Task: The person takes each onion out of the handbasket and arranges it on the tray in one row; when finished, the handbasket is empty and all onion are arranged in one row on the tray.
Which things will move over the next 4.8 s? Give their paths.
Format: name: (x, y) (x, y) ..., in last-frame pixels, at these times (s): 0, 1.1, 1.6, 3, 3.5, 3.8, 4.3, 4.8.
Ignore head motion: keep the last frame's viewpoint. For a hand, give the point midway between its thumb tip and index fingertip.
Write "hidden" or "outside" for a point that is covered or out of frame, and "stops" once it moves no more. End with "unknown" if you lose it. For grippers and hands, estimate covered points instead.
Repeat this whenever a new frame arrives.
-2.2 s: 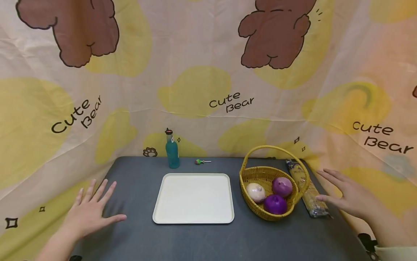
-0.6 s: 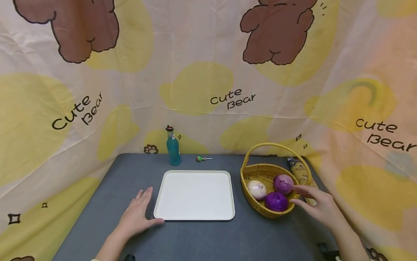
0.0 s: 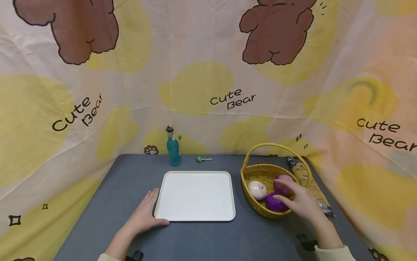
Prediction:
white onion: (257, 190) (257, 190) (258, 187) (247, 181) (236, 180) (230, 182) (219, 184) (209, 185)
right hand: (272, 190) (253, 188) (254, 186) (244, 181) (233, 181) (226, 183) (215, 184) (205, 186)

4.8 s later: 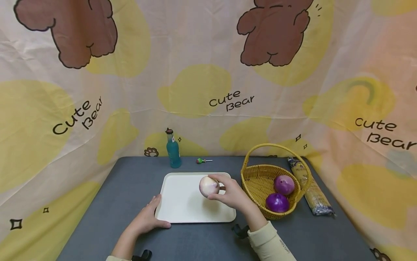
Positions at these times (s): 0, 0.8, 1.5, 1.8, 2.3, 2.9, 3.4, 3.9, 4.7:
white onion: (209, 186) (191, 187) (177, 188) (174, 189) stops
right hand: (205, 187) (187, 187) (172, 186) (170, 188) (167, 189) (167, 185) (175, 183) (193, 181) (222, 178)

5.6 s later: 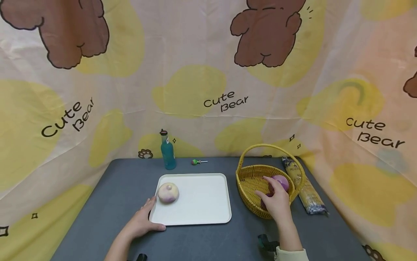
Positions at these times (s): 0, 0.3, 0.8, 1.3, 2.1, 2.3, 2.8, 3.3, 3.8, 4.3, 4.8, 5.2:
dark purple onion: (268, 203) (268, 203) (269, 201) (265, 198) (261, 190) (256, 186) (245, 184) (231, 185) (219, 185) (210, 187) (205, 186) (202, 186)
right hand: (258, 184) (262, 189) (262, 197) (258, 196) (257, 188) (253, 185) (240, 183) (226, 185) (214, 184) (205, 186) (200, 185) (197, 184)

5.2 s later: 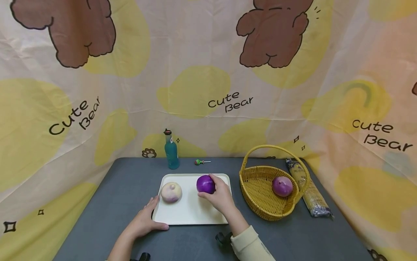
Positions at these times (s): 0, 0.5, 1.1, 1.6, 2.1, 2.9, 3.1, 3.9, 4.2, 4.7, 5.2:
dark purple onion: (206, 186) (198, 186) (194, 189) stops
right hand: (201, 184) (193, 185) (190, 188) (189, 189) (192, 187) (199, 179) (201, 178) (220, 176) (227, 175) (242, 174) (255, 172)

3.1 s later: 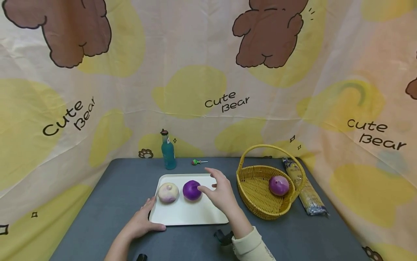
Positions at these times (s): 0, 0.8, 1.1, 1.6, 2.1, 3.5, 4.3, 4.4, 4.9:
light purple onion: (279, 186) (279, 186) (279, 186) (279, 186) (279, 186) (276, 183) (272, 182) (271, 180) (264, 177)
right hand: (198, 178) (217, 176) (224, 175) (239, 174) (252, 172) (272, 179) (270, 180) (269, 180) (262, 175)

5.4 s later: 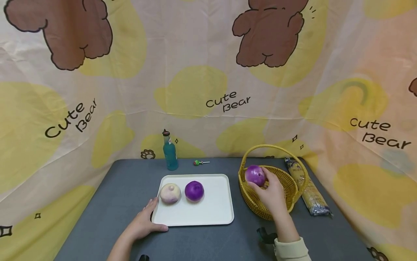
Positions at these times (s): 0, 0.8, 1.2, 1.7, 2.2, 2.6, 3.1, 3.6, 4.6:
light purple onion: (255, 176) (239, 177) (229, 180) (220, 184) (218, 187) (217, 189) (217, 190) (215, 191) (213, 190)
right hand: (253, 176) (236, 177) (227, 180) (218, 182) (214, 187) stops

